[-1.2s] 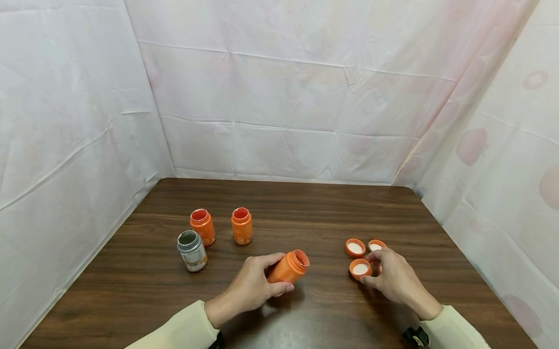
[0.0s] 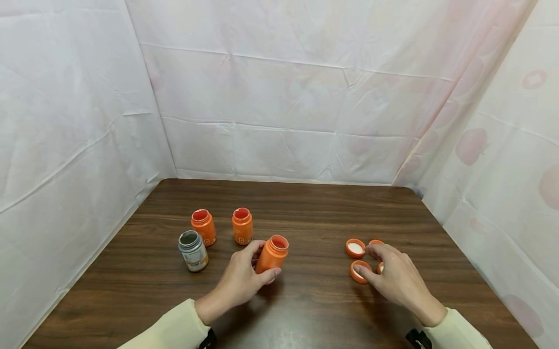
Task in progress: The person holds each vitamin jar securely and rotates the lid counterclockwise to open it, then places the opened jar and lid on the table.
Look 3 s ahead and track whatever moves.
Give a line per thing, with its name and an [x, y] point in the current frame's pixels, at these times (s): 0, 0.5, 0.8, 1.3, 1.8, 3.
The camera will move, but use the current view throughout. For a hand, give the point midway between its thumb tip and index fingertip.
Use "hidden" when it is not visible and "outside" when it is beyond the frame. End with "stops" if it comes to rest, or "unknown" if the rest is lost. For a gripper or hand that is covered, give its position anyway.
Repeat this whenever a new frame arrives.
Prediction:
orange vitamin jar: [273, 255] [257, 248] [249, 246] [242, 248] stops
left hand: [275, 260] [258, 253] [248, 250] [241, 251] [240, 252] [236, 243]
right hand: [359, 261] [351, 259] [347, 259] [341, 266] [337, 271] [344, 261]

